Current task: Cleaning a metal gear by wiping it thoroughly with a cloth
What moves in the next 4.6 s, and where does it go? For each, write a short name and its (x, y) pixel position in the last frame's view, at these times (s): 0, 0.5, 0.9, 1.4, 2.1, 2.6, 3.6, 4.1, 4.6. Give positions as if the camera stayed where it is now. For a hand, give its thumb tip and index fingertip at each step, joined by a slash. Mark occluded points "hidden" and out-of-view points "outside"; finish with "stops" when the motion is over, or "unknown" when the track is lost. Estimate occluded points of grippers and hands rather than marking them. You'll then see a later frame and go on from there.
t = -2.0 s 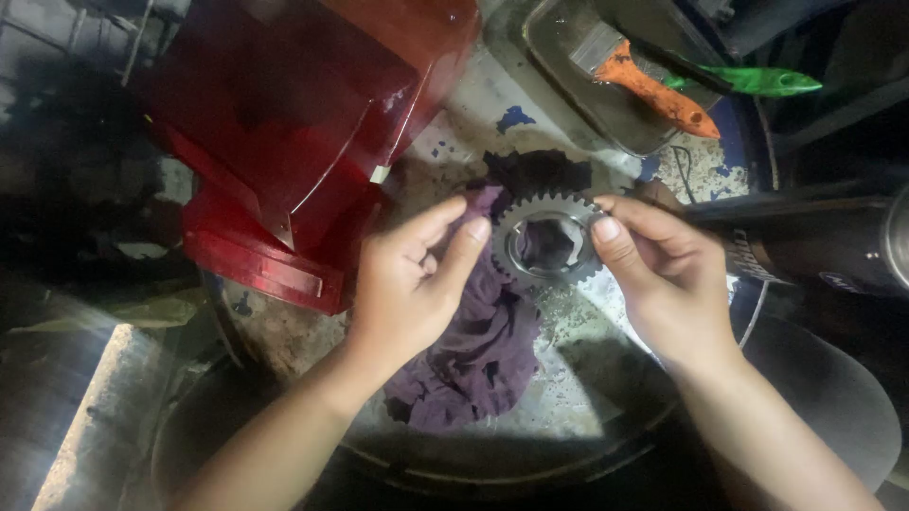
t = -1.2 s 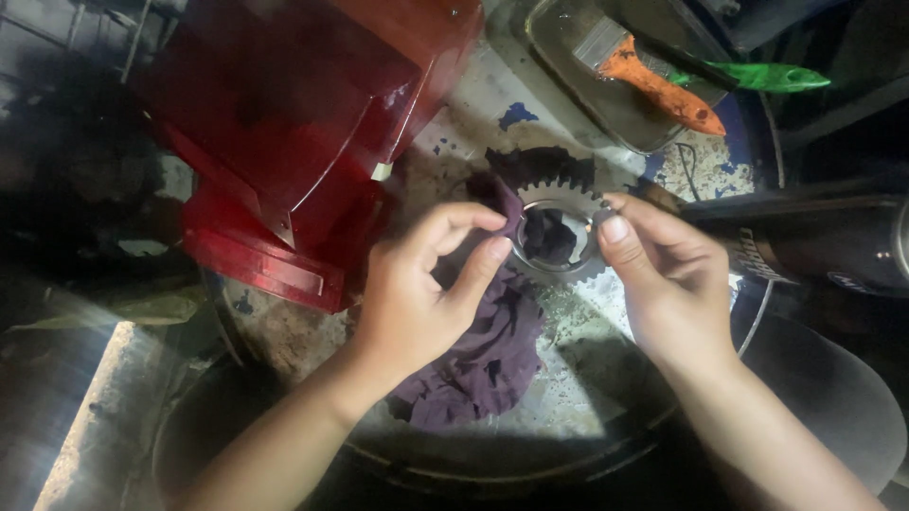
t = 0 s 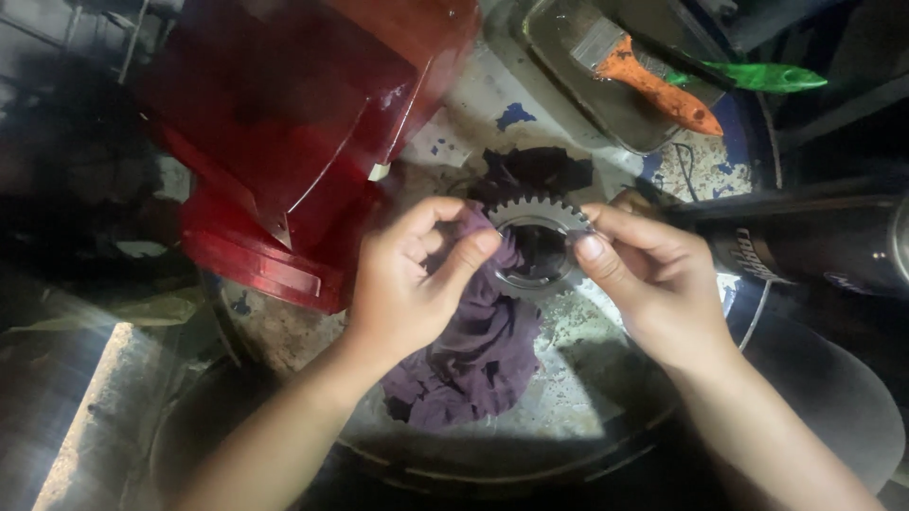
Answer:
toothed metal ring gear: (538, 244) (529, 235) (528, 235) (543, 235) (545, 243) (538, 221) (556, 236) (524, 275) (548, 227)
left hand: (489, 241)/(482, 226) (477, 226)/(479, 209) (474, 225)/(475, 204) (505, 261)/(489, 214) (491, 246)/(490, 207) (490, 247)/(481, 212) (496, 248)/(497, 216) (498, 238)/(497, 255) (489, 237)/(499, 236)
right hand: (581, 250)/(579, 212) (579, 257)/(588, 177) (635, 211)/(623, 218) (585, 241)/(588, 206) (591, 232)/(584, 203) (581, 248)/(589, 208) (589, 247)/(591, 217) (562, 273)/(550, 243) (598, 250)/(593, 220)

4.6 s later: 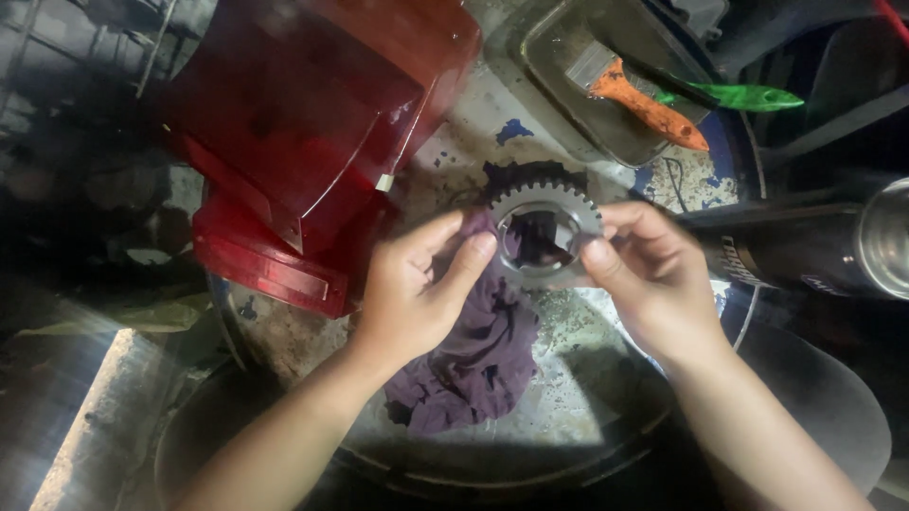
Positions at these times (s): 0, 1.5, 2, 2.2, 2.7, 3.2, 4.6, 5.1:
toothed metal ring gear: (544, 234) (605, 233) (607, 229) (607, 218) (567, 220) (572, 243) (555, 264) (554, 259)
purple cloth rag: (481, 324) (514, 262) (520, 265) (516, 254) (502, 311) (508, 311) (503, 322) (504, 319)
left hand: (489, 243)/(498, 243) (552, 318)/(556, 278) (553, 353)/(564, 281) (539, 324)/(548, 263) (484, 286)/(529, 241) (502, 265)/(523, 236) (497, 273)/(482, 236) (503, 272)/(484, 205)
right hand: (592, 256)/(586, 228) (690, 255)/(581, 174) (644, 286)/(608, 163) (620, 283)/(625, 157) (540, 296)/(586, 173) (532, 279)/(599, 176) (524, 306)/(564, 231) (520, 302)/(575, 217)

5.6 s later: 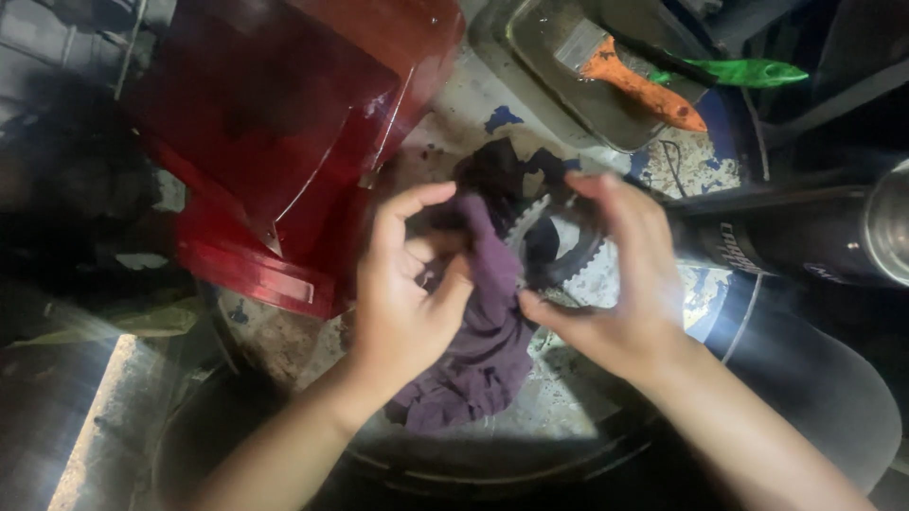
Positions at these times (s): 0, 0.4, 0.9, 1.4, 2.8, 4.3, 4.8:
toothed metal ring gear: (554, 241) (573, 232) (543, 263) (574, 226) (529, 263) (528, 237) (596, 199)
left hand: (473, 255)/(448, 193) (472, 242)/(447, 184) (487, 265)/(466, 191) (490, 260)/(458, 185) (468, 256)/(440, 170) (459, 242)/(434, 212) (454, 234)/(436, 186)
right hand: (515, 288)/(606, 178) (520, 280)/(663, 160) (505, 300)/(572, 223) (533, 266)/(696, 167) (574, 230)/(565, 215) (588, 228)/(572, 236) (644, 193)/(585, 159)

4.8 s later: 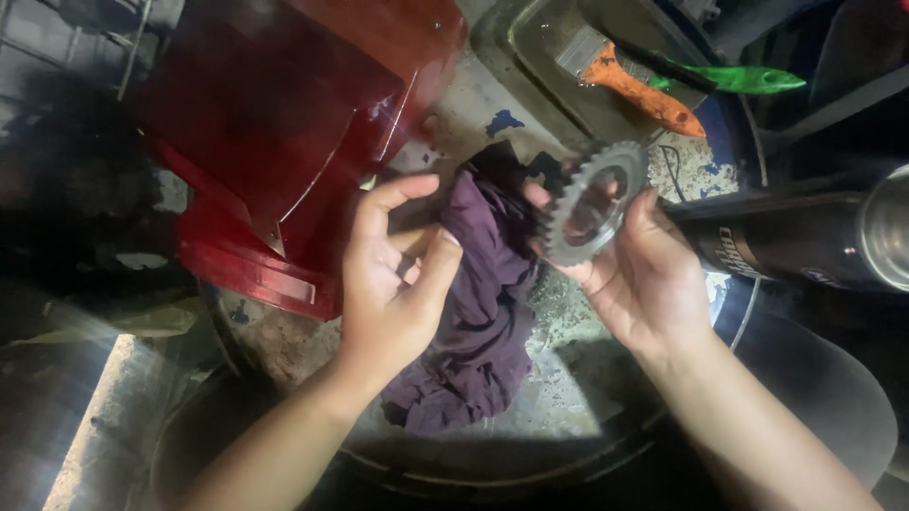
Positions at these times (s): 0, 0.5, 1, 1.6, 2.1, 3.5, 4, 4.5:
toothed metal ring gear: (594, 203) (586, 217) (587, 231) (587, 229) (559, 244) (577, 230) stops
purple cloth rag: (477, 305) (478, 306) (477, 307) (482, 308) (493, 317) (497, 333) stops
left hand: (453, 237)/(435, 189) (460, 241)/(447, 202) (458, 240)/(446, 204) (476, 251)/(453, 208) (496, 249)/(464, 217) (505, 283)/(536, 264) (498, 273)/(529, 257) (498, 279)/(524, 253)
right hand: (642, 197)/(583, 162) (656, 217)/(573, 165) (658, 229)/(580, 211) (661, 226)/(587, 207) (620, 254)/(543, 184) (657, 232)/(551, 203) (655, 228)/(550, 184) (646, 229)/(554, 184)

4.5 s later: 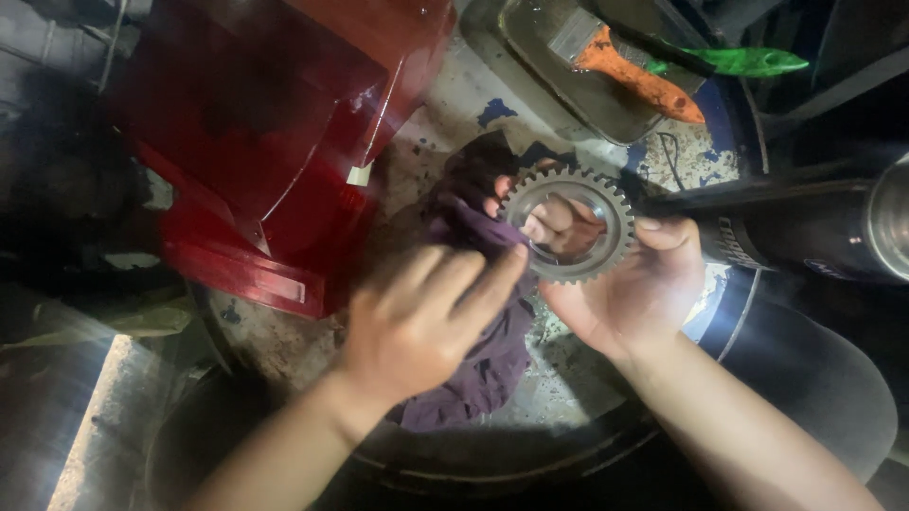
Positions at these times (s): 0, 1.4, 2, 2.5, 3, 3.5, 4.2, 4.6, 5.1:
toothed metal ring gear: (567, 223) (595, 204) (591, 204) (552, 225) stops
purple cloth rag: (491, 329) (491, 311) (494, 311) (497, 323) (498, 324) (497, 332) (497, 327) (494, 322) (492, 331)
left hand: (492, 278)/(518, 252) (469, 257)/(497, 240) (473, 264)/(510, 244) (487, 285)/(516, 266) (486, 281)/(521, 257) (534, 297)/(513, 264) (506, 277)/(506, 260) (493, 261)/(511, 244) (485, 272)/(520, 254)
right hand: (644, 226)/(547, 180) (669, 201)/(589, 172) (663, 198)/(570, 164) (618, 210)/(541, 190) (618, 214)/(541, 195) (616, 214)/(536, 191) (622, 211)/(540, 190) (617, 209)/(539, 187) (613, 210)/(531, 191)

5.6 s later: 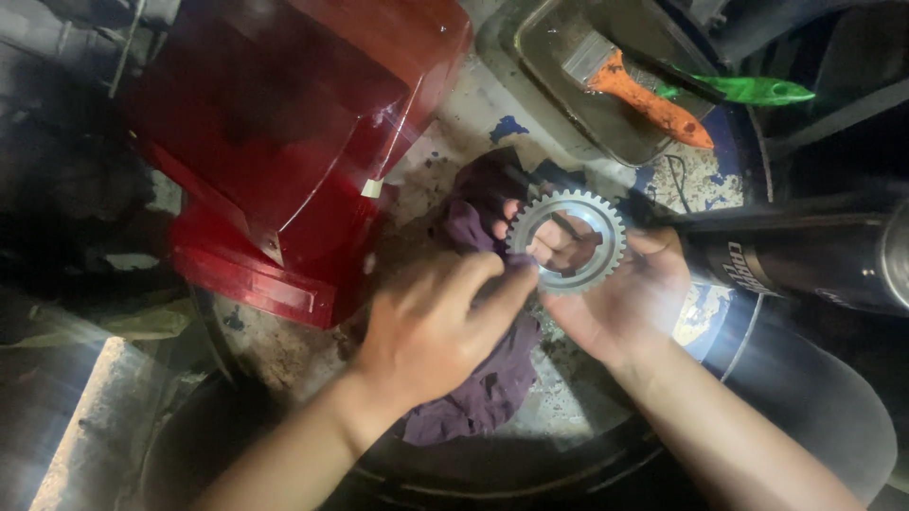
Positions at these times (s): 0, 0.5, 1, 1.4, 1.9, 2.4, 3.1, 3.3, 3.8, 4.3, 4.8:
left hand: (503, 277)/(531, 268) (486, 272)/(512, 256) (515, 306)/(534, 274) (503, 308)/(526, 276) (484, 282)/(529, 238) (515, 296)/(530, 280) (509, 297)/(518, 271) (523, 310)/(527, 289) (490, 282)/(489, 288) (523, 318)/(512, 315) (519, 311)/(505, 304)
right hand: (628, 233)/(542, 205) (625, 233)/(545, 207) (629, 232)/(539, 203) (630, 233)/(540, 207) (624, 234)/(550, 215) (627, 233)/(558, 221) (621, 237)/(537, 219) (621, 238)/(532, 213) (621, 241)/(542, 224) (625, 238)/(532, 207) (626, 240)/(540, 211)

